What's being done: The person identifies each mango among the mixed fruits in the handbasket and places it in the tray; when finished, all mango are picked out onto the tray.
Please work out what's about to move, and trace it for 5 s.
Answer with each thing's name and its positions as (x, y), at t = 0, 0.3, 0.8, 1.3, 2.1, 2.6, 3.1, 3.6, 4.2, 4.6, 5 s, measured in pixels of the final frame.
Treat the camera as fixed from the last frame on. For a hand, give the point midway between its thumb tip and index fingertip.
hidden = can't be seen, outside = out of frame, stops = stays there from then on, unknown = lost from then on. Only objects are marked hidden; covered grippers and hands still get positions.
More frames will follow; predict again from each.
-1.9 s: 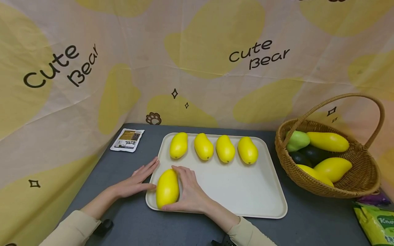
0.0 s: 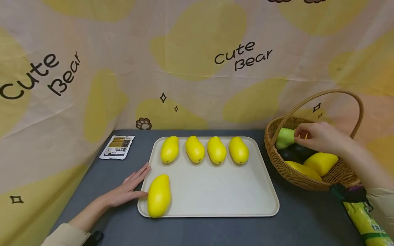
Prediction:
yellow mango: (314, 137) (314, 137) (314, 137) (317, 135) (286, 157) (248, 171) (215, 188) (200, 191) (196, 194) stops
right hand: (292, 141) (310, 130) (313, 135) (317, 134) (293, 157) (252, 169) (218, 186) (201, 186) (196, 188) stops

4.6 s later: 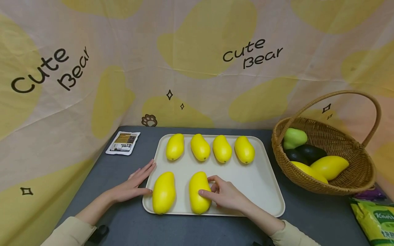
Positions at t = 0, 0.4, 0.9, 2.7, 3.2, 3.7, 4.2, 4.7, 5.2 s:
yellow mango: (329, 167) (329, 167) (329, 167) hidden hidden (328, 160) (325, 145) (285, 158) (248, 182)
right hand: (201, 187) (202, 188) (211, 189) unknown

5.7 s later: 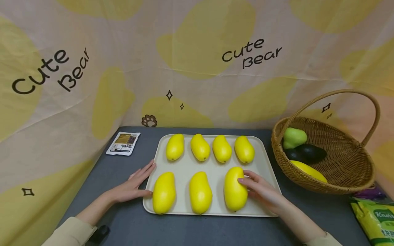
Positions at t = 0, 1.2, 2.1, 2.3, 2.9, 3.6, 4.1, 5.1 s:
right hand: (236, 175) (229, 178) (230, 179) (231, 178) (233, 178) (252, 177) (299, 157) (314, 178)

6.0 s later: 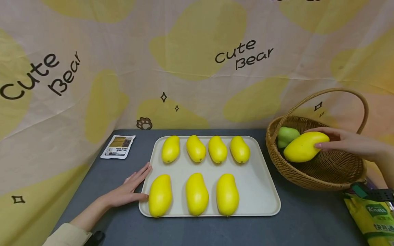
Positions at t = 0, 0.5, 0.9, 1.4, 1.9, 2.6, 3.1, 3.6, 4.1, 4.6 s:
yellow mango: (305, 147) (289, 160) (275, 171) (258, 185) (254, 190) (253, 193) stops

